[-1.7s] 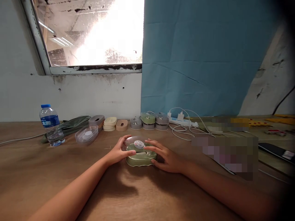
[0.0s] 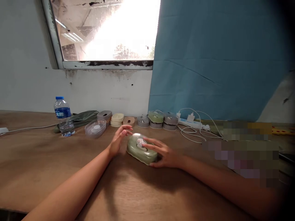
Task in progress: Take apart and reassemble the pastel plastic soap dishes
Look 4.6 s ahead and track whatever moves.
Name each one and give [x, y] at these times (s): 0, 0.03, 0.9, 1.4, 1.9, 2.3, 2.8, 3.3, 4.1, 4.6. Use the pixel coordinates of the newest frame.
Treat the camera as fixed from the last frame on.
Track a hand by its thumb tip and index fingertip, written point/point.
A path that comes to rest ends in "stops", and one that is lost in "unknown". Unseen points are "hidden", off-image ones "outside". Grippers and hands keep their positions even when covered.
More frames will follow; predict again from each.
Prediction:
green soap dish: [142, 152] [140, 147] [143, 116] stops
clear plastic lid: [142, 145] [140, 141] [143, 113] stops
pink slotted soap dish: [129, 121] [129, 121] [127, 122] [130, 130] [181, 145] [181, 144] [158, 128] [148, 146] stops
cream wavy-edged tray: [118, 116] [118, 116] [118, 116] [118, 116] [119, 116] [119, 114] [146, 144] [143, 155] [147, 156] [146, 155]
left hand: [126, 130]/[131, 128] [122, 128]/[128, 127] [110, 127]/[111, 128] [109, 126]/[108, 127] [119, 121]/[123, 119] [119, 121]/[122, 117] [138, 151]/[137, 147] [135, 155]/[134, 136] [137, 158]/[139, 139] [124, 137]/[125, 130]
right hand: [150, 163]/[143, 144] [147, 157]/[141, 140] [131, 122]/[131, 118] [133, 138]/[133, 136] [191, 156]/[185, 154] [194, 154]/[187, 153] [172, 142]/[165, 136] [165, 154]/[157, 150] [160, 158]/[156, 144] [161, 160]/[155, 147]

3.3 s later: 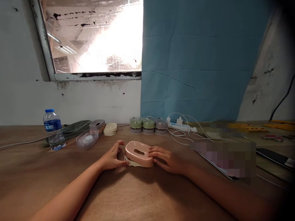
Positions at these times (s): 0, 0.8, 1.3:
left hand: [127, 164]/[126, 145] [130, 167]/[131, 147] [116, 146]/[118, 139]
right hand: [156, 160]/[148, 157] [151, 164]/[148, 151] [152, 167]/[146, 154]

